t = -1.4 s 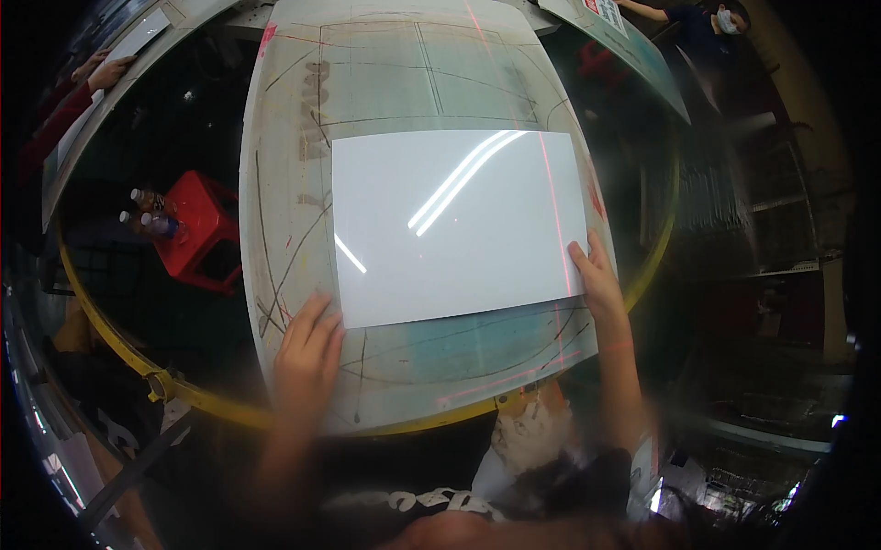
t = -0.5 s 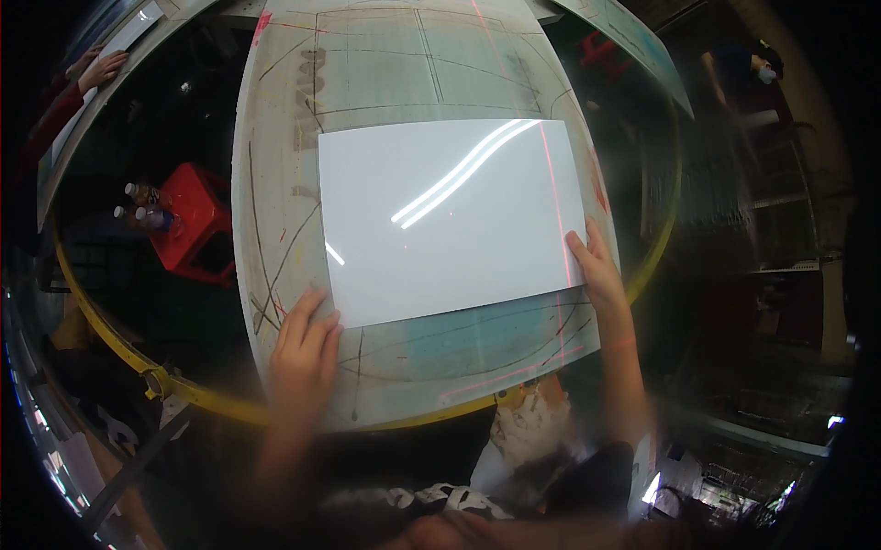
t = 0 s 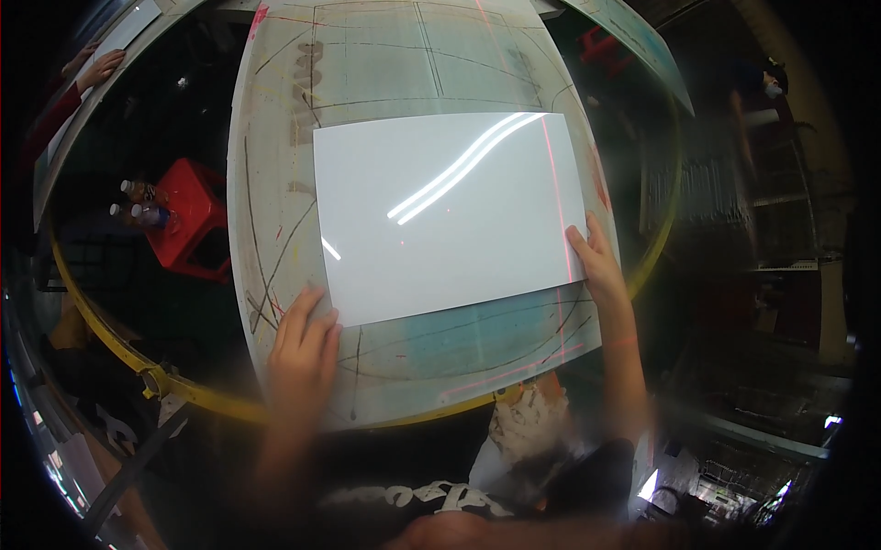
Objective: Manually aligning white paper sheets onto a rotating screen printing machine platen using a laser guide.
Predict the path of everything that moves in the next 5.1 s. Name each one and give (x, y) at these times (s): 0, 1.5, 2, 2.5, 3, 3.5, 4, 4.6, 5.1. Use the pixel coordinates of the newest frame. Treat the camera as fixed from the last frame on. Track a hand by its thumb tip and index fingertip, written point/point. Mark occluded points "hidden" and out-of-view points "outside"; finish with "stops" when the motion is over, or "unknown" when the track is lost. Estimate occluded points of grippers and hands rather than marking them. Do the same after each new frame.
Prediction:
glossy white sheet: (446, 213) (440, 220) (439, 220) (442, 218) (439, 218) (439, 213) (114, 56) stops
left hand: (332, 331)/(330, 318) (326, 331)/(326, 318) (324, 330)/(324, 317) (328, 330)/(327, 319) (325, 328)/(326, 316) (328, 324)/(327, 315) (369, 391)/(381, 372) (409, 431)/(428, 416) (413, 434)/(435, 422)
right hand: (568, 227)/(567, 209) (555, 235)/(566, 206) (554, 233)/(566, 204) (557, 236)/(568, 207) (554, 234)/(566, 206) (546, 232)/(558, 198) (602, 480)/(613, 471) (564, 506)/(579, 496) (564, 507)/(579, 496)

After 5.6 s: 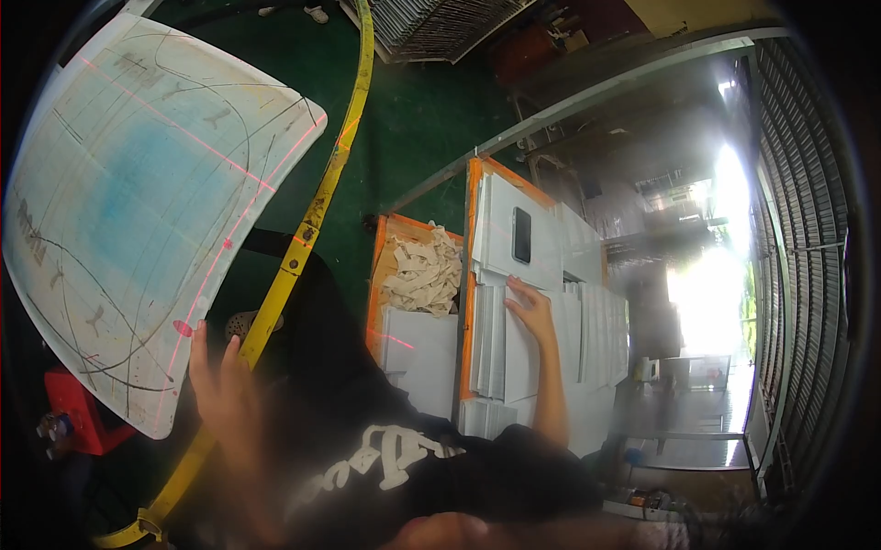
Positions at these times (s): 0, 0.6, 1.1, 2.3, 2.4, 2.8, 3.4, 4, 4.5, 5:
glossy white sheet: hidden (549, 364) (489, 322) (124, 194) (126, 194) (124, 198) (125, 201) (126, 202) (128, 209) (132, 209)
left hand: (233, 365)/(230, 339) (256, 361)/(256, 333) (421, 346)/(414, 306) (122, 347)/(110, 336) stops
right hand: (505, 304)/(509, 283) (546, 290)/(548, 294) (347, 273)/(369, 251) (207, 91)/(206, 79) (208, 90)/(207, 79) (202, 92)/(204, 81) (201, 93)/(202, 82) (202, 99)/(200, 84) (200, 106)/(196, 89) (200, 107)/(195, 92)

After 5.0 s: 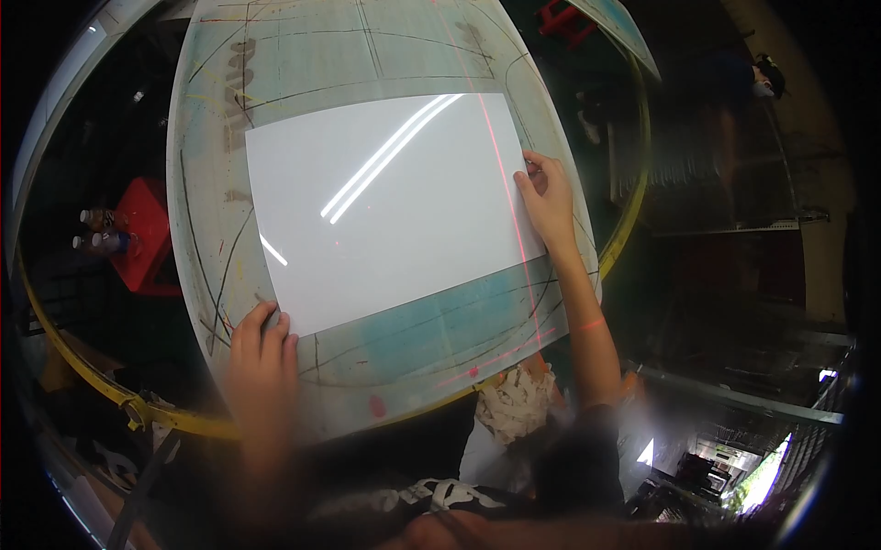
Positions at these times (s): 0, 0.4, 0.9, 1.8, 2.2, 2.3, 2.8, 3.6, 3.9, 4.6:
glossy white sheet: hidden hidden hidden hidden hidden hidden (571, 541) (523, 296) (453, 219) (417, 194)
left hand: (286, 341)/(282, 323) (288, 339)/(283, 320) (282, 345)/(272, 331) outside outside outside outside (378, 338)/(366, 281) (297, 297)/(288, 252) (305, 337)/(299, 317)
right hand: (517, 177)/(522, 154) (517, 178)/(523, 155) (518, 181)/(524, 149) (574, 488)/(588, 479) (565, 491)/(579, 480) (567, 490)/(581, 480) (594, 488)/(596, 489) (640, 323)/(644, 297) (586, 210)/(581, 192) (546, 171)/(539, 159)

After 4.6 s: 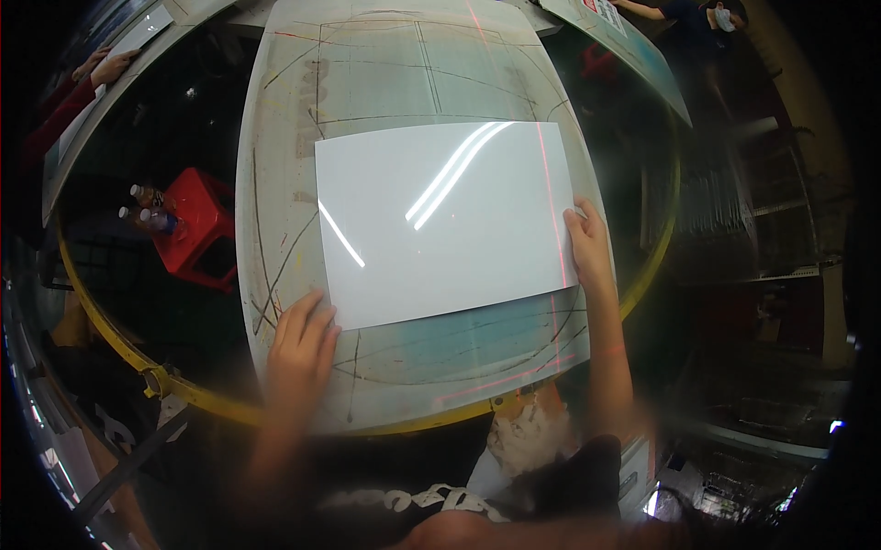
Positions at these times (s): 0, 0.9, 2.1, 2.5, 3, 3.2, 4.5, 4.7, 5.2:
glossy white sheet: (447, 220) (448, 226) (443, 233) (444, 229) (444, 229) (448, 234) (474, 261) stops
left hand: (332, 332)/(329, 313) (334, 331)/(331, 315) (328, 337)/(329, 320) (327, 333)/(328, 316) (326, 331)/(324, 315) (335, 326)/(335, 309) (405, 466)/(425, 461) (409, 470)/(430, 465) (444, 486)/(459, 482)
right hand: (566, 210)/(562, 198) (566, 216)/(567, 197) (556, 223)/(560, 203) (556, 221)/(559, 199) (551, 216)/(556, 191) (555, 221)/(559, 190) (568, 519)/(584, 510) (583, 515)/(587, 513) (602, 512)/(598, 518)

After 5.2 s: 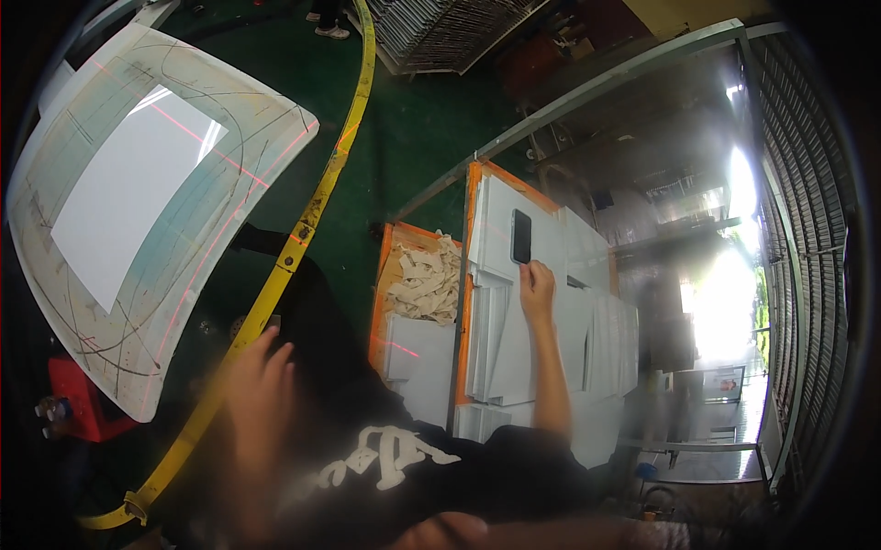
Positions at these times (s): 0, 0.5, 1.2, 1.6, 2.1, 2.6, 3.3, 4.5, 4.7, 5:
glossy white sheet: (542, 341) (409, 288) (254, 191) (233, 124) (157, 177) (152, 181) stops
left hand: (286, 366)/(289, 350) (372, 320)/(373, 303) (190, 274)/(186, 260) (157, 280)/(141, 258) (150, 316)/(137, 306) stops
right hand: (521, 266)/(527, 276) (411, 212)/(410, 194) (367, 134)/(364, 115) (299, 68)/(297, 57) (230, 101)/(231, 93) (225, 103)/(225, 95) (228, 105)/(227, 94) (227, 118)/(223, 94) stops

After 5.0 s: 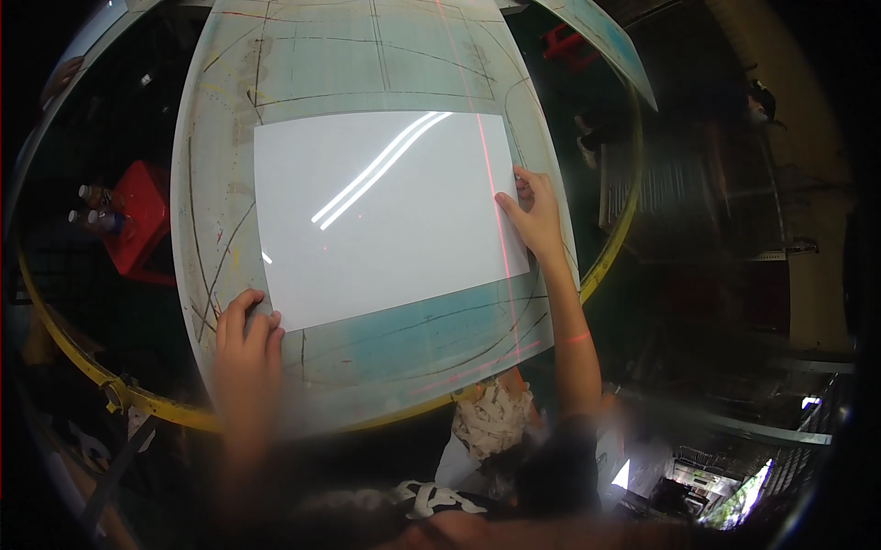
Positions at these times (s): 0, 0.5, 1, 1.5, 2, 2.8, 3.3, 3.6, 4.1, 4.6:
left hand: (271, 339)/(265, 326) (273, 341)/(273, 318) (309, 398)/(327, 383) (352, 428)/(372, 418) (372, 442)/(392, 429) (379, 446)/(400, 436) (384, 448)/(407, 440) (395, 450)/(420, 443) (383, 456)/(404, 445) (379, 459)/(403, 449)
right hand: (492, 198)/(507, 167) (512, 221)/(531, 181) (558, 488)/(569, 479) (540, 503)/(552, 494) (539, 503)/(553, 496) (540, 503)/(553, 497) (546, 508)/(557, 504) (547, 508)/(556, 504) (556, 482)/(568, 477) (535, 479)/(546, 475)

